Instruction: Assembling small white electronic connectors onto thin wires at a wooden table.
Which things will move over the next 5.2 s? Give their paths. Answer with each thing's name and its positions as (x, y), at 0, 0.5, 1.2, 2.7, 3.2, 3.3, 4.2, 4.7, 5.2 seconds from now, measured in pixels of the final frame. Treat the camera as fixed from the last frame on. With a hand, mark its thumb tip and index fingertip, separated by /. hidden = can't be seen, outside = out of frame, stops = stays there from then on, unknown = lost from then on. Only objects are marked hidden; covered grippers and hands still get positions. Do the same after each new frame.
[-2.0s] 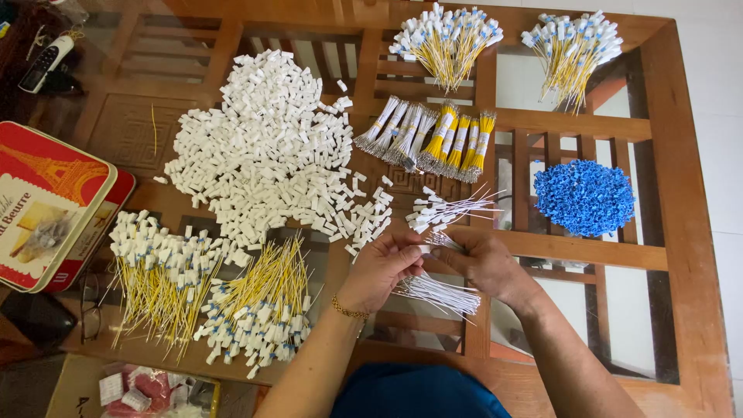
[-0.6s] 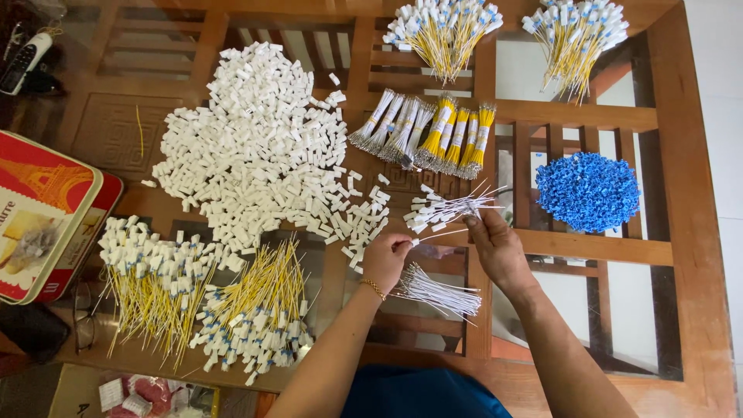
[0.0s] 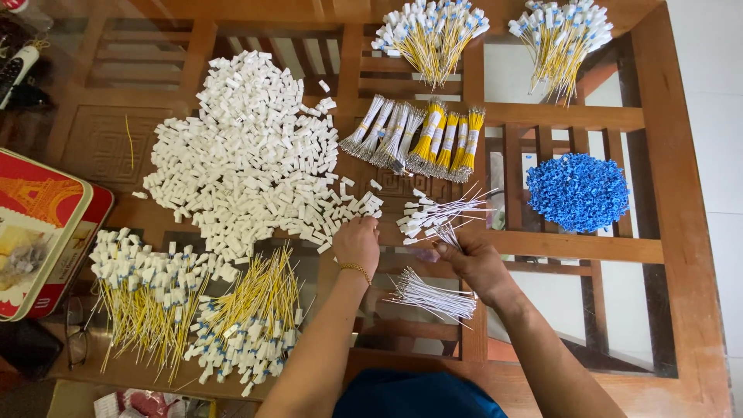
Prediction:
small bunch of white wires: (449, 238) (446, 244) (445, 251) (436, 251) (436, 250) (437, 251) (430, 251) (429, 255) (431, 244)
left hand: (377, 232)/(373, 227) (402, 240)/(405, 226) (401, 247)/(398, 238) (395, 246)/(391, 235) (391, 246)/(390, 234) (392, 245)/(389, 235) (401, 249)/(399, 239) (406, 255)/(403, 246) (411, 244)/(409, 236)
right hand: (436, 248)/(442, 260) (415, 251)/(422, 259) (419, 259)/(423, 264) (431, 259)/(430, 258) (435, 263)/(436, 252) (434, 262)/(435, 252) (423, 265)/(427, 254) (423, 266)/(426, 257) (425, 253)/(425, 243)

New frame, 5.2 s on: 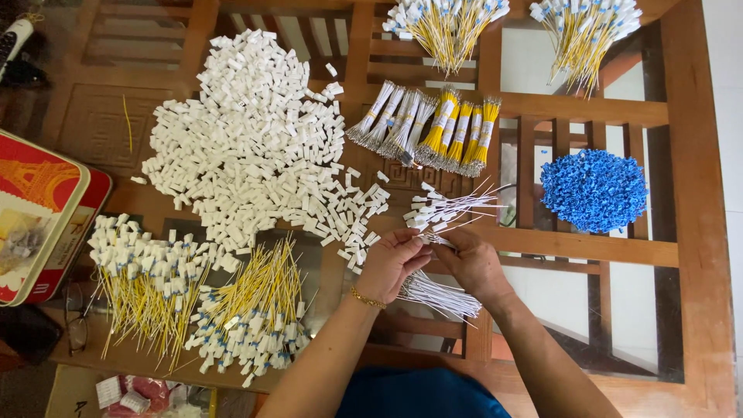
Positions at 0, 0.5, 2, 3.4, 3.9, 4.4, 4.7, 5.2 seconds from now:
small bunch of white wires: (441, 240) (450, 216) (458, 260) (461, 258) (454, 257) (445, 258) (443, 242) (462, 219)
small white connector: (382, 176) hidden (418, 257) (420, 261) (424, 265) (425, 264) (424, 249) hidden
left hand: (420, 240)/(417, 232) (385, 177)/(388, 164) (414, 255)/(417, 243) (418, 266)/(422, 253) (421, 272)/(423, 259) (423, 269)/(424, 259) (419, 243)/(419, 234) (386, 209)/(389, 210)
right hand: (434, 250)/(434, 240) (448, 226)/(449, 218) (439, 273)/(442, 275) (442, 278)/(449, 279) (441, 273)/(448, 281) (434, 275)/(448, 280) (433, 255)/(438, 252) (455, 228)/(446, 211)

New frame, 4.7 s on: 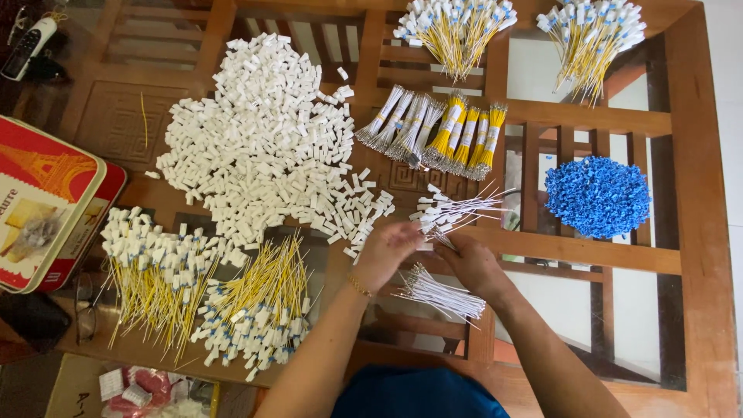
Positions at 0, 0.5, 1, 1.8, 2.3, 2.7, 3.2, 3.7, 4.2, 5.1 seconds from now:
small bunch of white wires: (443, 240) (463, 218) (463, 230) (459, 241) (457, 243) (457, 246) (457, 244) (452, 241) (442, 237) (473, 211)
left hand: (420, 240)/(421, 232) (388, 207)/(391, 209) (400, 221)/(388, 218) (415, 254)/(410, 222) (411, 241)/(410, 229) (417, 244)/(414, 232) (414, 243)/(413, 230) (418, 247)/(414, 234) (423, 247)/(418, 236) (395, 196)/(388, 184)
right hand: (434, 252)/(439, 250) (455, 227)/(448, 209) (452, 243)/(442, 239) (438, 249)/(438, 254) (434, 252)/(438, 254) (432, 253)/(435, 252) (434, 251)/(436, 257) (436, 254)/(435, 263) (431, 250)/(442, 263) (459, 217)/(458, 237)

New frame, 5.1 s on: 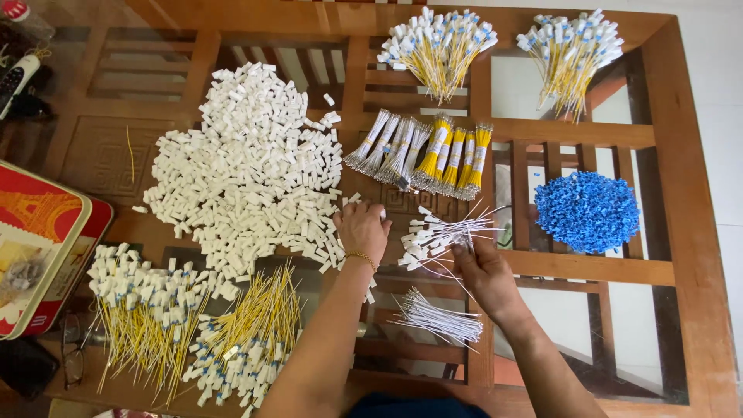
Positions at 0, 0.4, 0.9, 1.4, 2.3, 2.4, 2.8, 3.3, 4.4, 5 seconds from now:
small bunch of white wires: (467, 242) (457, 263) (455, 296) (456, 298) (458, 300) (458, 300) (452, 305) (447, 301) (416, 329) (432, 276)
small white connector: hidden (415, 262) (422, 302) (413, 295) (418, 299) (417, 300) (423, 308) (423, 301) (409, 322) hidden
left hand: (389, 223)/(382, 212) (410, 270)/(416, 255) (420, 302)/(423, 294) (410, 302)/(408, 283) (415, 305)/(418, 289) (413, 304)/(419, 290) (417, 310)/(420, 296) (418, 304)/(415, 292) (400, 331)/(400, 315) (382, 281)/(375, 265)
right hand: (452, 249)/(452, 269) (434, 273)/(444, 286) (430, 307)/(435, 310) (432, 305)/(439, 314) (440, 315)/(452, 323) (441, 314)/(450, 321) (424, 328)/(440, 328) (433, 311)/(441, 316) (410, 345)/(414, 339) (436, 283)/(432, 269)

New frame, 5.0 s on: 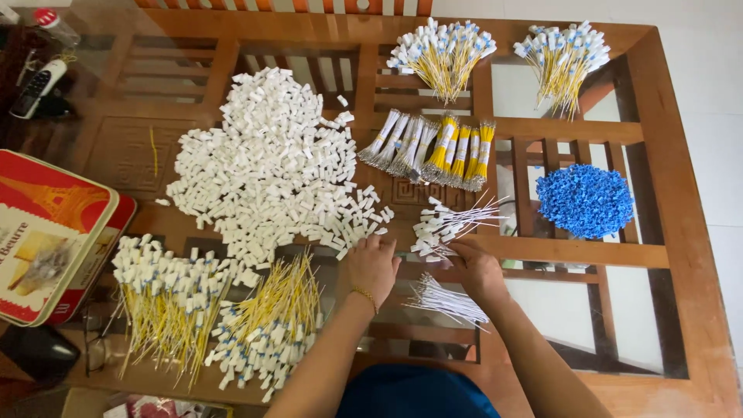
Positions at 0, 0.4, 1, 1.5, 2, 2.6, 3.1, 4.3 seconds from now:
small bunch of white wires: (447, 252) (470, 231) (480, 228) (471, 243) (460, 258) (456, 255) (446, 252) (453, 216)
loose bundle of white wires: (448, 303) (448, 303) (457, 310) (444, 323) stops
left hand: (399, 259)/(392, 244) (390, 250)/(387, 239) (446, 308)/(443, 308) (427, 279)/(427, 279) (412, 242)/(413, 233) (418, 248)/(415, 240) (417, 249)/(414, 245) (395, 211)/(394, 202)
right hand: (451, 258)/(447, 246) (469, 241)/(465, 233) (473, 233)/(465, 230) (460, 253)/(456, 250) (435, 271)/(442, 267) (440, 270)/(446, 260) (435, 263)/(440, 259) (447, 228)/(446, 226)

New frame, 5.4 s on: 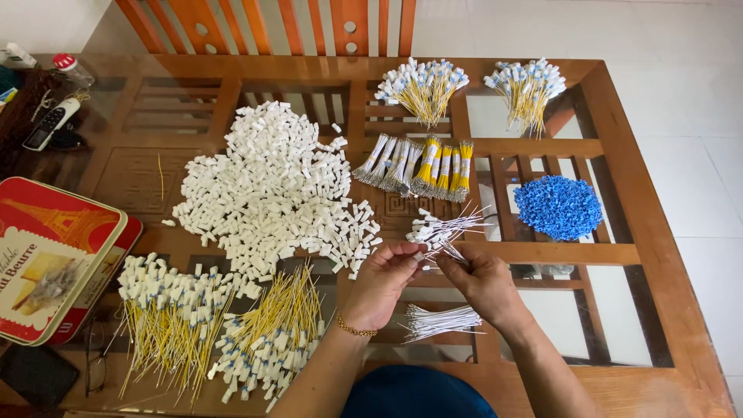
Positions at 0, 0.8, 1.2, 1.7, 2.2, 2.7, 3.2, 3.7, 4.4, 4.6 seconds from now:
small bunch of white wires: (453, 252) (450, 255) (448, 257) (435, 270) (432, 242) (443, 239) (433, 255) (444, 265) (445, 258) (445, 257)
small white connector: (418, 257) (419, 263) (422, 267) (420, 277) hidden hidden hidden hidden hidden hidden
small white connector: hidden hidden hidden hidden hidden hidden (408, 255) (418, 275) (406, 260) (406, 258)
left hand: (419, 260)/(420, 245) (421, 268)/(418, 249) (417, 270)/(415, 253) (419, 279)/(415, 271) (383, 241)/(378, 233) (390, 235)/(387, 231) (408, 265)/(414, 262) (417, 271)/(420, 266) (397, 257)/(401, 246) (395, 256)/(396, 248)
right hand: (437, 266)/(438, 266) (437, 267)/(442, 273) (431, 270)/(437, 279) (431, 284)/(430, 282) (433, 251)/(429, 240) (439, 253)/(443, 260) (421, 268)/(420, 266) (431, 277)/(427, 272) (425, 266)/(428, 273) (424, 268)/(430, 274)

